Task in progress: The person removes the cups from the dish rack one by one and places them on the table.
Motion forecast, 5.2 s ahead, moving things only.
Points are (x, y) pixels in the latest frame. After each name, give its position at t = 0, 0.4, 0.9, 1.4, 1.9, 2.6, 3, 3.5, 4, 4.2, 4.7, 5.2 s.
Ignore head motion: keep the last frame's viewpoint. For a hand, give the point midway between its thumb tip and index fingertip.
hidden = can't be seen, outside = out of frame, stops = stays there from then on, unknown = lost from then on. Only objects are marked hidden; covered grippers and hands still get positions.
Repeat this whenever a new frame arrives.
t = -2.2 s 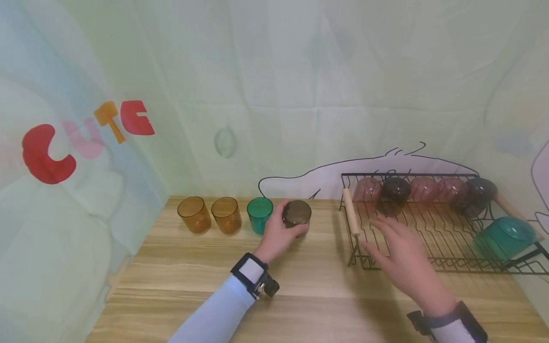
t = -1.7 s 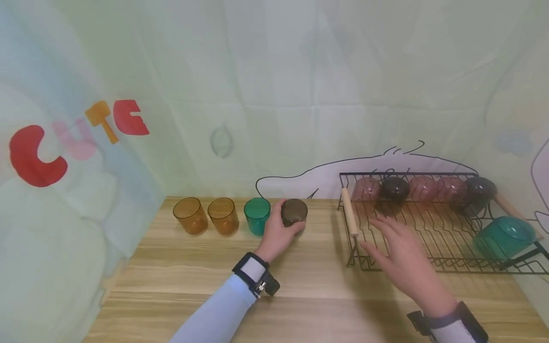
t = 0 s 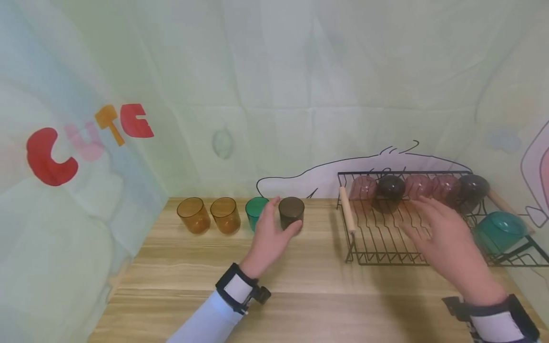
teal glass cup: (499, 233) (499, 233) (499, 233) (499, 233) (486, 234) (457, 206) (400, 199) (348, 202) (322, 213) (317, 216) (310, 218) (279, 210)
left hand: (279, 207) (276, 212) (279, 227) (280, 240) (281, 247) (282, 243) (284, 241) (288, 220) (300, 214) (297, 212) (293, 211) (267, 206)
right hand: (392, 211) (431, 204) (464, 207) (474, 215) (480, 217) (451, 193) (402, 189) (357, 196) (334, 214) (328, 218) (317, 223) (331, 219)

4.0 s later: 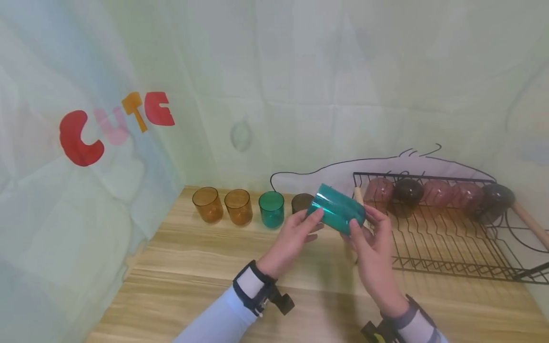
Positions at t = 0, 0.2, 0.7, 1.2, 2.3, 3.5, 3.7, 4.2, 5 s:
teal glass cup: (337, 210) (331, 212) (324, 215) (293, 205) (165, 188) (179, 204) stops
left hand: (312, 211) (310, 208) (306, 207) (280, 200) (155, 183) (166, 199) (167, 198) (158, 197) (224, 185)
right hand: (348, 213) (341, 217) (330, 221) (344, 218) (380, 216) (380, 221) (378, 219) (378, 219) (381, 212)

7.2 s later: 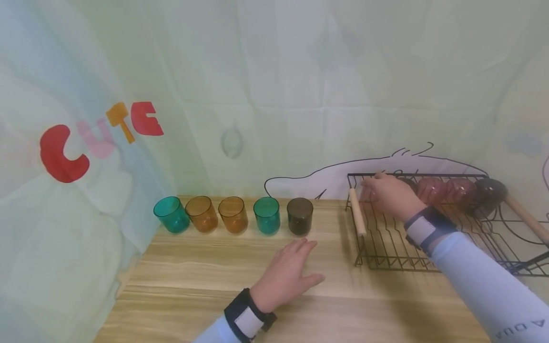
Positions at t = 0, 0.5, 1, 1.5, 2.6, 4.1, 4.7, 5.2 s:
pink glass cup: (370, 191) (371, 192) (370, 190) (346, 203) (327, 221) (308, 231) (247, 219) (189, 228)
left hand: (310, 256) (309, 252) (309, 245) (304, 233) (300, 215) (290, 218) (234, 213) (178, 218)
right hand: (356, 192) (362, 191) (363, 189) (345, 202) (324, 225) (323, 234) (355, 222) (368, 222)

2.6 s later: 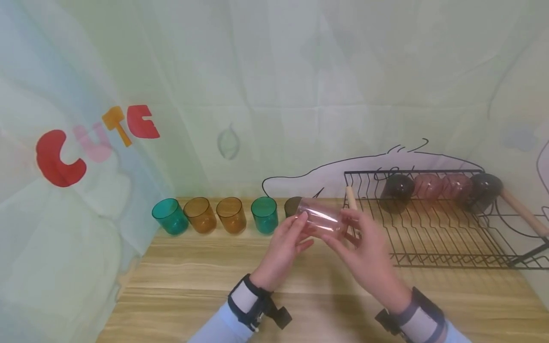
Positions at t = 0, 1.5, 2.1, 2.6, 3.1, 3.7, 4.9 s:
pink glass cup: (322, 219) (303, 230) (242, 219) (187, 229) (160, 241) stops
left hand: (296, 213) (287, 218) (231, 213) (176, 220) (150, 230) (149, 233) (175, 215)
right hand: (320, 224) (320, 233) (351, 220) (364, 219) (368, 219) (368, 219) (374, 207)

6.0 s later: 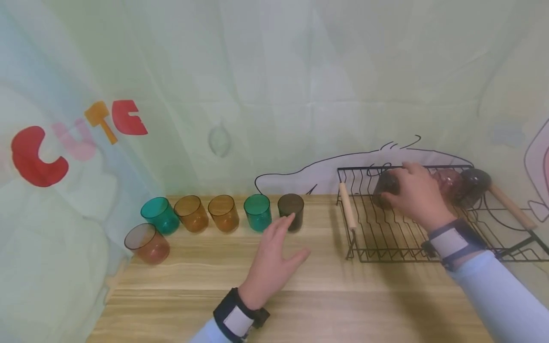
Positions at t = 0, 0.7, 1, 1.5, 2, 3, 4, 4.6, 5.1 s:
dark smoky glass cup: (386, 188) (384, 188) (384, 188) (383, 185) (370, 180) (326, 208) (317, 216) (303, 218) (267, 217)
left hand: (290, 230) (303, 243) (303, 245) (302, 242) (297, 230) (293, 209) (293, 208) (291, 211) (256, 211)
right hand: (374, 184) (369, 183) (370, 183) (369, 179) (367, 175) (327, 212) (317, 223) (315, 228) (341, 213)

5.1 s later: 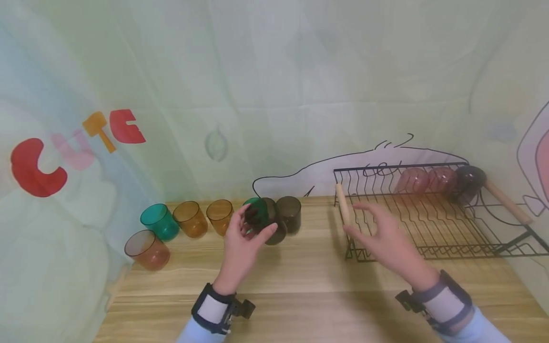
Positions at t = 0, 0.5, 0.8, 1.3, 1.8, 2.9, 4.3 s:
dark smoky glass cup: (265, 220) (218, 224) (192, 231) (184, 241) stops
left hand: (254, 214) (205, 219) (180, 225) (172, 234) (172, 235) (218, 213) (298, 239)
right hand: (338, 214) (347, 208) (350, 208) (350, 209) (350, 210) (357, 200) (387, 181)

